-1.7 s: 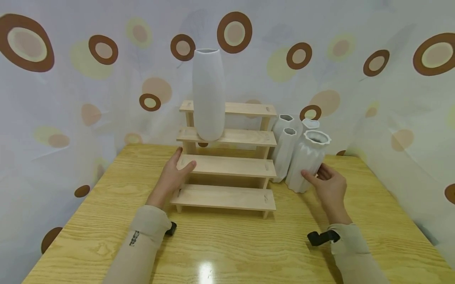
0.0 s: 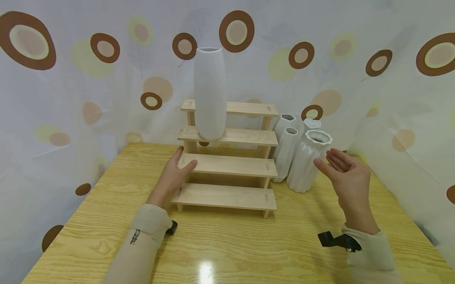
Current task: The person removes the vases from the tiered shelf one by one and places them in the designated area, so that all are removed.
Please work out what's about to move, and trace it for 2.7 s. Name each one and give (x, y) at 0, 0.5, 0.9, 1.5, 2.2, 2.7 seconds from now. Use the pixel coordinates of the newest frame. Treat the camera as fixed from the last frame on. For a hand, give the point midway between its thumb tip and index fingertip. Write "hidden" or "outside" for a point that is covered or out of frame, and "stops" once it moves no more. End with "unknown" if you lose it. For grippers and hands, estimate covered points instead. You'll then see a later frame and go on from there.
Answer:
right hand: (324, 154) (317, 154) (304, 152) (288, 148) (271, 141) (261, 137)

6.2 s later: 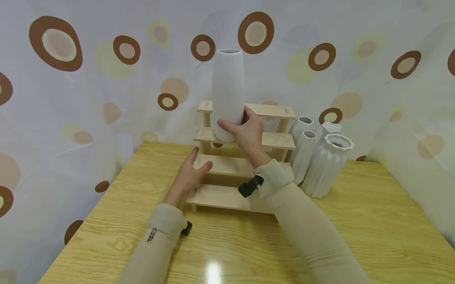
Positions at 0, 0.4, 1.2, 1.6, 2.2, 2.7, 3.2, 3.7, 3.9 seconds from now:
tall smooth white vase: (228, 96) (229, 97) (235, 101) (240, 104) (247, 108) (254, 115) (262, 122) (269, 129) (273, 133)
right hand: (231, 114) (231, 115) (237, 121) (241, 123) (247, 127) (253, 132) (260, 140) (268, 146) (271, 150)

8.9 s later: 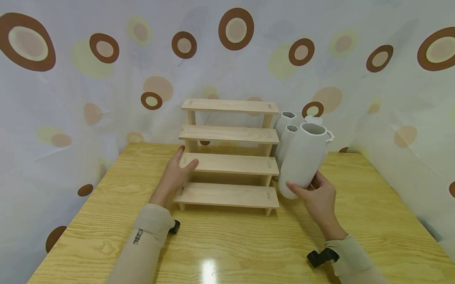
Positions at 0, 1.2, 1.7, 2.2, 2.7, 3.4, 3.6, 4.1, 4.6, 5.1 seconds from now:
right hand: (298, 172) (294, 176) (293, 177) (293, 177) (293, 178) (293, 183) (293, 184) (293, 183) (293, 182) (297, 176)

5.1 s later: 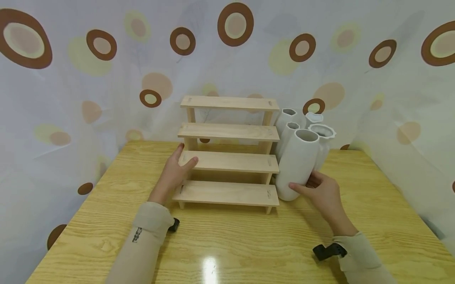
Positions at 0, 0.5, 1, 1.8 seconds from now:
right hand: (297, 175) (306, 168) (314, 164) (307, 169)

